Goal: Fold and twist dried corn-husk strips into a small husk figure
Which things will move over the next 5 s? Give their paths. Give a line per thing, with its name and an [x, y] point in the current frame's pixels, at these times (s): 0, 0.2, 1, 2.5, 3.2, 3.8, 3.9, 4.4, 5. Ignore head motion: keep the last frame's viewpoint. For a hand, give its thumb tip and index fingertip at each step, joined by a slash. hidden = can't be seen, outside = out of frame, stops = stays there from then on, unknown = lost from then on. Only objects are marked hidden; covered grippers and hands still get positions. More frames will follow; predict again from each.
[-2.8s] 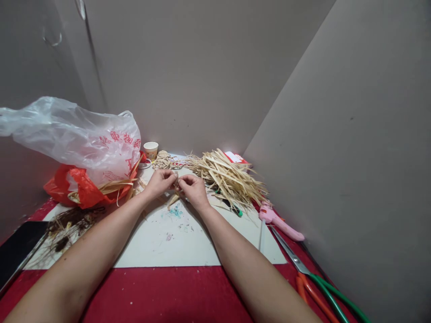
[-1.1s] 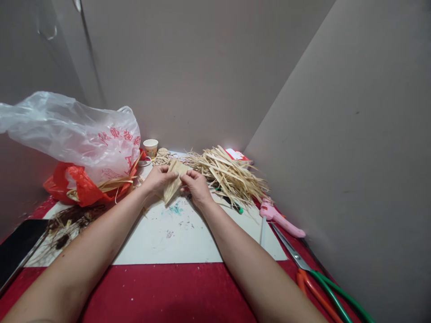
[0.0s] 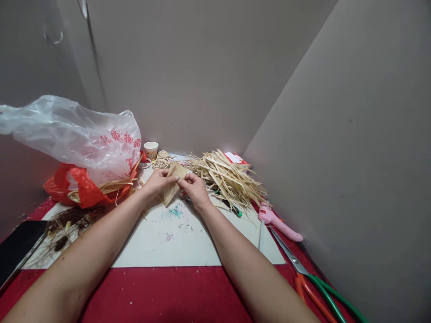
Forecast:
wide dried corn husk: [174, 183] [174, 183] [163, 164] [175, 178] [167, 171] [179, 185] [179, 185] [167, 165] [179, 181]
left hand: [182, 179]/[179, 178] [183, 180]/[180, 179] [170, 166]/[165, 168] [180, 173]/[174, 174] [170, 168]/[165, 167] [181, 183]/[176, 182] [181, 183]/[176, 183] [175, 170]/[170, 170] [181, 179]/[175, 177]
right hand: [177, 180]/[182, 182] [178, 180]/[183, 183] [197, 171]/[201, 170] [189, 177]/[192, 181] [212, 168]/[216, 169] [179, 180]/[185, 182] [179, 181]/[185, 183] [216, 166]/[220, 169] [183, 175]/[186, 176]

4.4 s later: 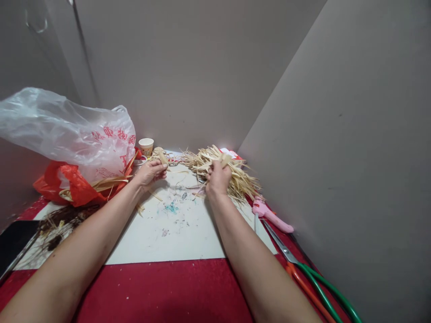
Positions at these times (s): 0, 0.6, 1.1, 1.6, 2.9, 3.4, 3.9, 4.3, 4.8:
wide dried corn husk: [162, 161] [174, 178] [176, 183] [162, 163] hidden hidden hidden hidden hidden
narrow pale corn-husk strip: [140, 210] [140, 210] [140, 210] [140, 210] [140, 210] [139, 208] [173, 174] [172, 168] [173, 172]
left hand: [169, 166]/[165, 167] [175, 175]/[170, 174] [178, 180]/[173, 178] [167, 164]/[160, 163] [153, 157]/[151, 157] [138, 147]/[136, 149] [145, 153]/[144, 153] [178, 174]/[171, 173] [176, 178]/[176, 176]
right hand: [211, 162]/[214, 165] [177, 171]/[181, 172] [174, 176]/[178, 178] unknown

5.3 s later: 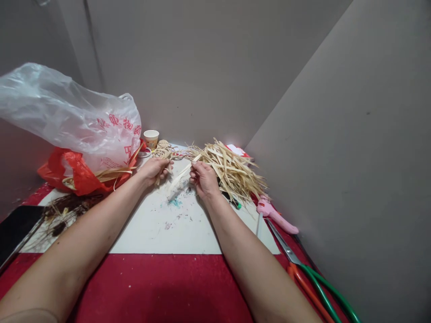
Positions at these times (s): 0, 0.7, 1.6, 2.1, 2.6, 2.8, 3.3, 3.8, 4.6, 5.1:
narrow pale corn-husk strip: [185, 172] [176, 175] [154, 153] [154, 145] [170, 151] [169, 163] [179, 171] [179, 168] [174, 175] [178, 169]
thin corn-husk sliver: hidden hidden hidden hidden [145, 200] [169, 183] [181, 177] hidden hidden hidden
left hand: [174, 162]/[174, 164] [184, 173]/[175, 173] [158, 152]/[155, 148] [159, 143]/[156, 137] [173, 150]/[173, 143] [175, 162]/[173, 156] [183, 176]/[179, 172] [179, 168]/[175, 171] [178, 175]/[175, 173] [180, 172]/[175, 169]
right hand: [191, 162]/[195, 168] [185, 165]/[186, 167] [166, 190]/[169, 187] [150, 198]/[149, 186] [151, 198]/[149, 195] [174, 168]/[178, 175] [181, 166]/[184, 170] [179, 169]/[183, 171] [178, 172]/[182, 177] [178, 168]/[181, 173]

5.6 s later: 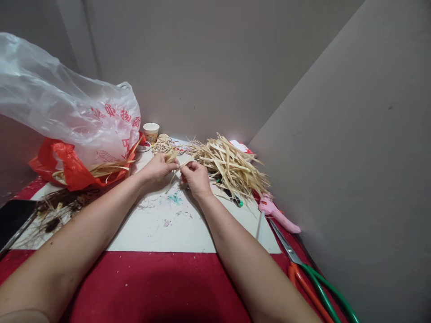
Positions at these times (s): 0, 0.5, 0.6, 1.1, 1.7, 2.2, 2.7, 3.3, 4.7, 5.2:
narrow pale corn-husk strip: [178, 169] [156, 160] [156, 159] [181, 167] [166, 170] [170, 172] [170, 158] [171, 169] [173, 167] [178, 171]
left hand: [180, 167]/[177, 166] [163, 148]/[157, 148] [162, 149]/[156, 148] [184, 164]/[178, 163] [175, 151]/[183, 162] [183, 158]/[186, 169] [179, 161]/[179, 159] [179, 164]/[182, 167] [174, 152]/[167, 155] [181, 160]/[175, 163]
right hand: [179, 167]/[183, 171] [211, 152]/[212, 155] [222, 146]/[224, 149] [180, 160]/[181, 160] [248, 142]/[248, 139] [179, 169]/[179, 169] [191, 163]/[193, 164] [185, 171]/[176, 164] unknown

